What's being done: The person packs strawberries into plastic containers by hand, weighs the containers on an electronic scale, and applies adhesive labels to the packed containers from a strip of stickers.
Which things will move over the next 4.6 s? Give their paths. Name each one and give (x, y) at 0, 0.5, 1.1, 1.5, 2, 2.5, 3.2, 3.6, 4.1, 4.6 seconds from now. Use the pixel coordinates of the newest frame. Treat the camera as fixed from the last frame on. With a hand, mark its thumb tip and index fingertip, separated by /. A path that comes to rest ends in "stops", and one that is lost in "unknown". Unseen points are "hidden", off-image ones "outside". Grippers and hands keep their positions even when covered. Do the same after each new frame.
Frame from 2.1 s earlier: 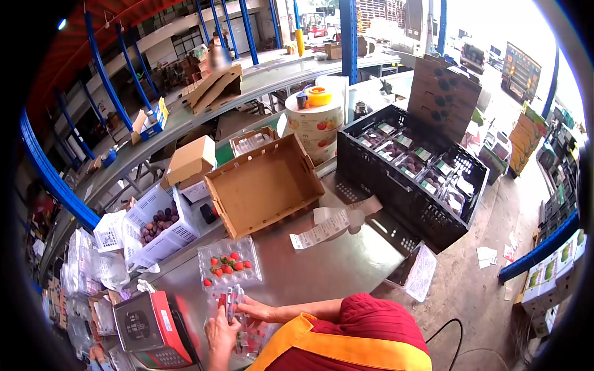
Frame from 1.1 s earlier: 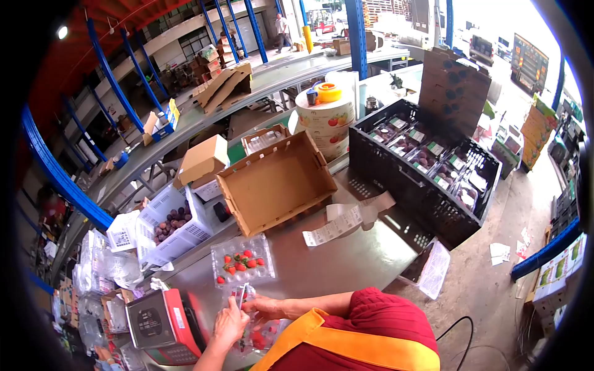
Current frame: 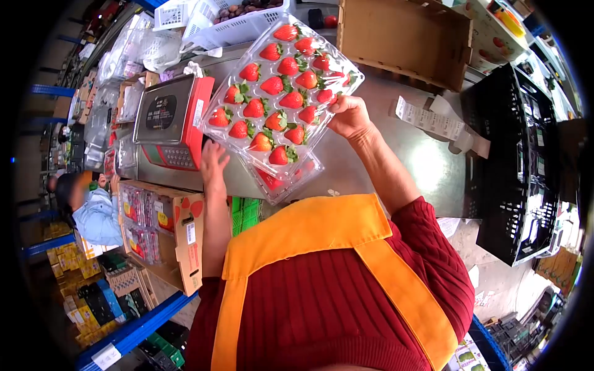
clear plastic tray full of strawberries: (280, 96) (207, 101) (194, 106) (193, 105) (193, 108) (195, 110) (187, 117) (177, 124) (188, 130) (261, 154)
clear plastic lid with red and yellow label: (217, 131) (269, 151) (269, 151) (269, 151) (269, 151) (269, 151) (269, 151) (268, 147) (331, 63) (282, 93)
left hand: (210, 147)/(215, 140) (174, 143)/(194, 115) (173, 149)/(191, 121) (171, 148)/(190, 119) (173, 146)/(190, 119) (177, 147)/(192, 122) (173, 155)/(188, 129) (166, 158)/(181, 131) (179, 166)/(193, 137) (255, 177)/(270, 170)
right hand: (337, 106)/(315, 87) (304, 61)/(262, 72) (260, 103)/(255, 91) (261, 103)/(256, 90) (259, 103)/(250, 93) (261, 103)/(249, 101) (268, 124)/(263, 113) (304, 166)/(295, 157) (370, 99)/(370, 93) (353, 85)/(347, 86)

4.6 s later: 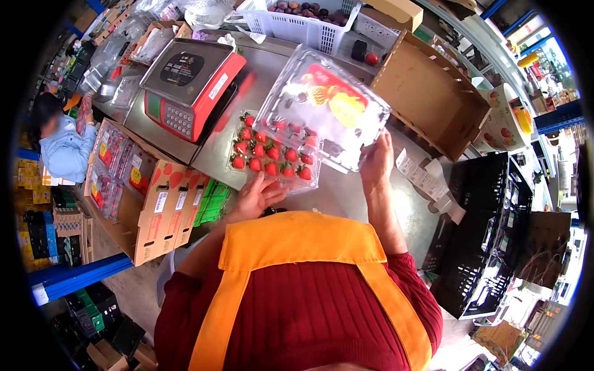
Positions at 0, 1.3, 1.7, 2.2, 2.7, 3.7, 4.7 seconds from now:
clear plastic tray full of strawberries: (276, 153) (259, 146) (265, 146) (268, 145) (275, 147) (275, 151) (204, 80)
clear plastic lid with red and yellow label: (323, 108) (268, 141) (270, 143) (271, 143) (277, 146) (276, 148) (204, 77)
left hand: (259, 173)/(273, 171) (215, 142)/(214, 120) (230, 158)/(224, 139) (230, 150)/(226, 135) (245, 108)/(243, 113) (226, 164)/(229, 165) (153, 111)/(152, 106)
right hand: (382, 128)/(377, 126) (322, 129)/(334, 121) (307, 127)/(329, 115) (307, 130)/(323, 121) (325, 120)/(321, 124) (320, 179)/(318, 178) (234, 121)/(240, 112)

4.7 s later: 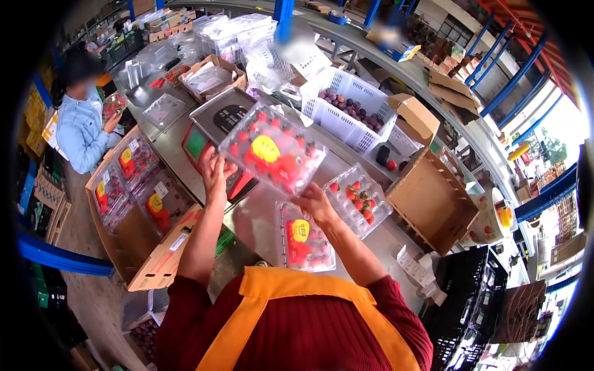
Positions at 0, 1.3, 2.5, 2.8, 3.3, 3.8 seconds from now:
clear plastic tray full of strawberries: (273, 151) (265, 136) (378, 279) stops
clear plastic lid with red and yellow label: (273, 148) (267, 133) (378, 277) stops
closed strawberry container with red and yellow label: (306, 237) (306, 237) (313, 240) (328, 249) (310, 240) (310, 240)
strip of white adhesive labels: (419, 273) (419, 273) (421, 274) (434, 262) (367, 245) (315, 248)
left hand: (220, 159)/(217, 151) (249, 226)/(253, 226) (294, 250)/(291, 252) (318, 249)/(320, 244) (303, 271)/(305, 258) (233, 281)/(234, 275)
right hand: (293, 200)/(300, 194) (288, 136)/(292, 140) (429, 277)/(423, 278) (418, 263)/(415, 257) (368, 248)/(349, 247) (356, 254)/(355, 256)

